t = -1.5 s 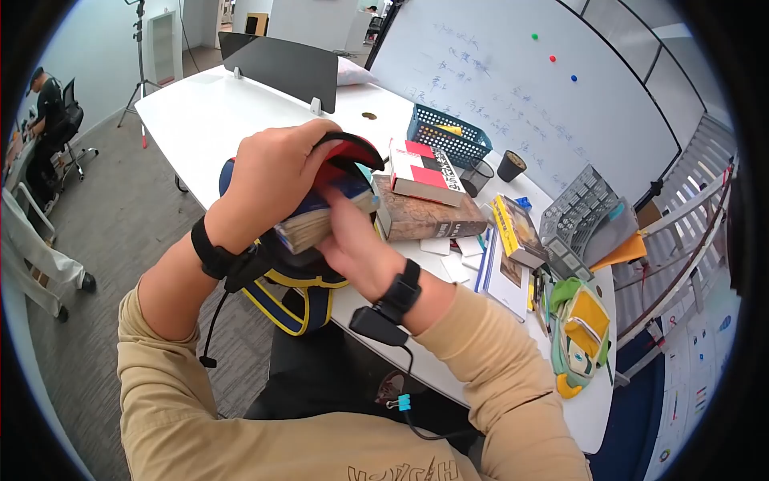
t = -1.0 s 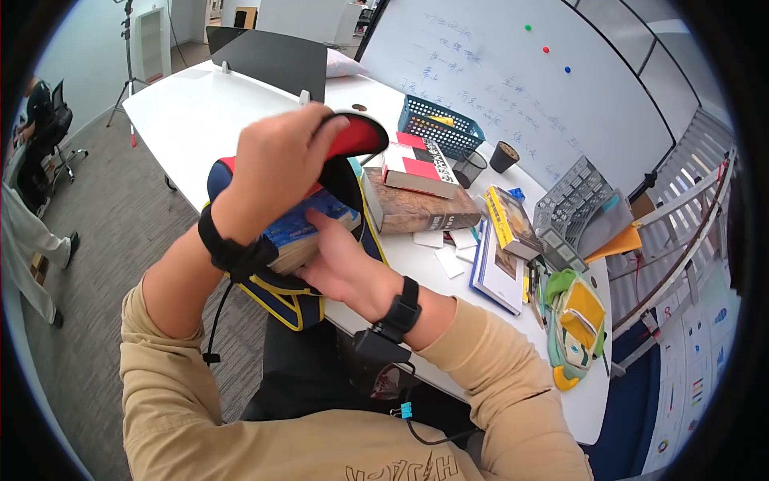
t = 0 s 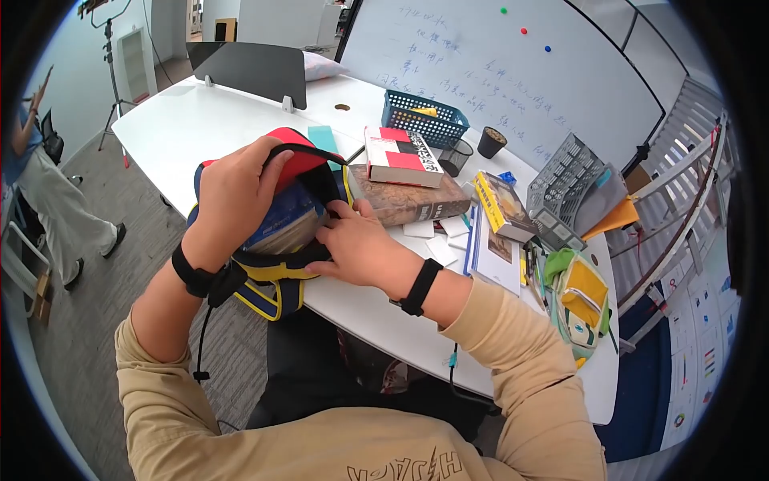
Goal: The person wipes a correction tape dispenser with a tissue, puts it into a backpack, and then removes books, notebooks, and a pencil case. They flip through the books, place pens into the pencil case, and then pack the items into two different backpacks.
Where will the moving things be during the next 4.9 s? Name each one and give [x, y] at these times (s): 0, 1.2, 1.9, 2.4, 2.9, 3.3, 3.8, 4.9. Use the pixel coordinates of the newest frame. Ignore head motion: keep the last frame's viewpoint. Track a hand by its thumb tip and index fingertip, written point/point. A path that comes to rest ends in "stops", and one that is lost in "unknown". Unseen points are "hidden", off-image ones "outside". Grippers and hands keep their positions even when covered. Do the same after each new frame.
red and navy backpack: [282, 192] [265, 182] stops
Bloody Harvest book: [505, 207] [505, 207] [505, 207] [506, 206] [504, 203] [504, 237] [472, 242] [467, 245]
white book with blue spine: [494, 251] [494, 251] [494, 251] [494, 251] [494, 251] [494, 251] [494, 251] [528, 237]
left hand: [283, 156]/[279, 148] [366, 249]/[379, 204] [485, 267]/[468, 258] [481, 254]/[464, 249] [479, 256]/[463, 249] [478, 252]/[463, 247] [480, 226]/[482, 232] [470, 243]/[470, 242]
right hand: [313, 267]/[328, 239] [530, 254]/[530, 254] [522, 262]/[525, 261] [520, 220]/[546, 222] [514, 217]/[537, 221] [524, 246]/[531, 248] [524, 260]/[513, 251] [543, 253]/[539, 251]

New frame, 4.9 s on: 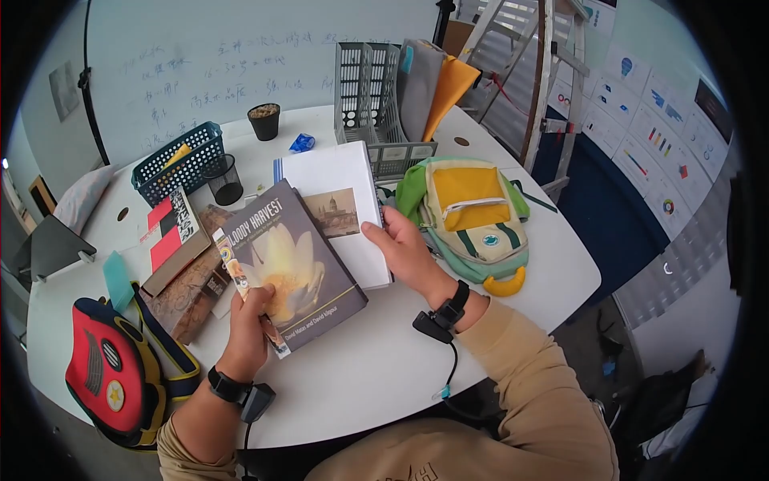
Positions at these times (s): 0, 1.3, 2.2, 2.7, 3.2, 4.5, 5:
Bloody Harvest book: [290, 267] [319, 280] [321, 296] [315, 295] [312, 282] [274, 252] [317, 294]
white book with blue spine: [336, 214] [350, 98] [350, 105] stops
red, white and black book: [174, 238] [174, 238] [163, 242] [158, 227] outside [362, 181] [404, 263]
left hand: [267, 289]/[273, 281] [293, 297]/[280, 290] [292, 298]/[273, 295] [290, 300]/[271, 297] [290, 298]/[267, 294] [235, 282]/[224, 256] [284, 302]/[278, 271]
right hand: [363, 224]/[359, 222] [342, 128]/[359, 126] [160, 291]/[144, 231] [160, 256]/[142, 237] [268, 15]/[297, 2] [426, 189]/[428, 161] [405, 206]/[383, 216]

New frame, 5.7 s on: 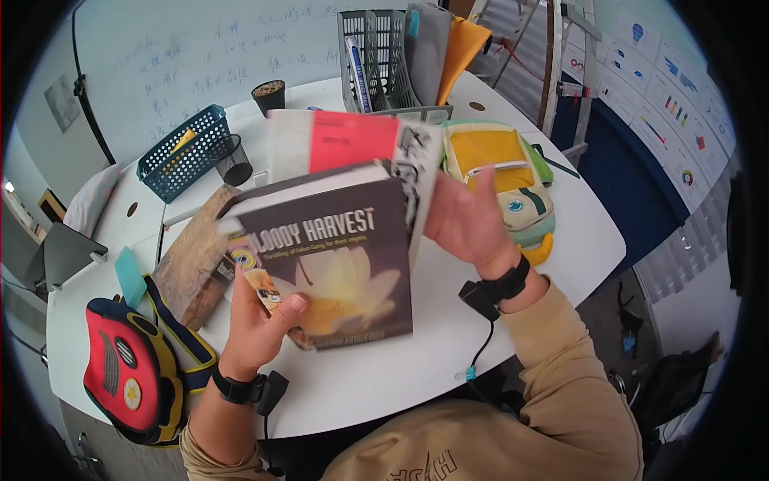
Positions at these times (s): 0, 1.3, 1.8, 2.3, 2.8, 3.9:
Bloody Harvest book: [324, 265] [535, 104] [637, 199] [623, 251] [577, 223] [586, 215]
red, white and black book: [354, 156] hidden [610, 174] [585, 258] [557, 267] [565, 251]
left hand: [301, 299]/[275, 250] [440, 257]/[429, 208] [513, 230]/[512, 216] [511, 161]/[503, 161] [536, 157]/[535, 151] [574, 225]/[605, 208]
right hand: [488, 160]/[397, 157] [579, 176]/[551, 122] [656, 230]/[636, 215] [647, 271]/[627, 264] [608, 233]/[586, 237] [575, 204]/[552, 201]

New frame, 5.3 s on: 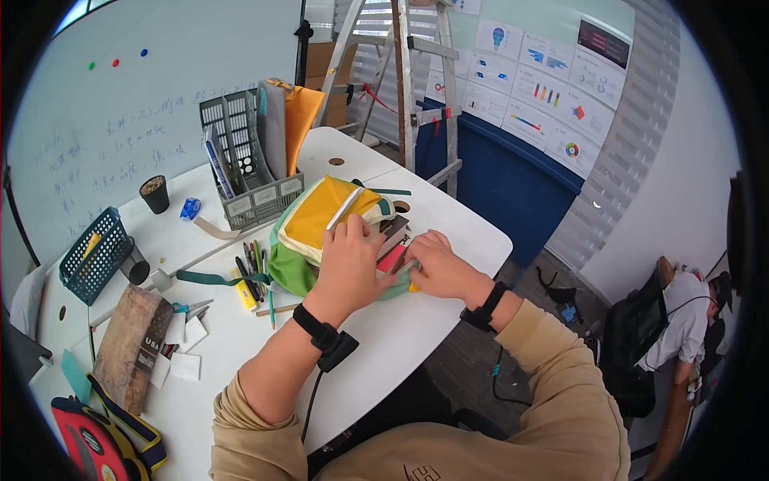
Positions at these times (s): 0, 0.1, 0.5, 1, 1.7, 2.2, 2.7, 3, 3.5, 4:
large brown USA book: [132, 349] [132, 349] [132, 349] [132, 349] [132, 349] [132, 349] [131, 340] [113, 330] [93, 287] [170, 323]
left hand: [376, 276]/[385, 240] [376, 288]/[383, 241] [367, 287]/[384, 244] [377, 268]/[389, 238] [360, 267]/[376, 233] [334, 281]/[335, 241] [149, 379]/[116, 338] [115, 360]/[98, 329] [91, 336]/[88, 317] [179, 359]/[151, 332]
right hand: [416, 271]/[412, 263] [418, 274]/[412, 269] [401, 297]/[392, 291] [390, 283]/[390, 281] [381, 297]/[380, 292] [350, 301]/[349, 295] [214, 336]/[216, 335] [173, 319]/[176, 321] [156, 310]/[163, 259] [174, 331]/[177, 282]

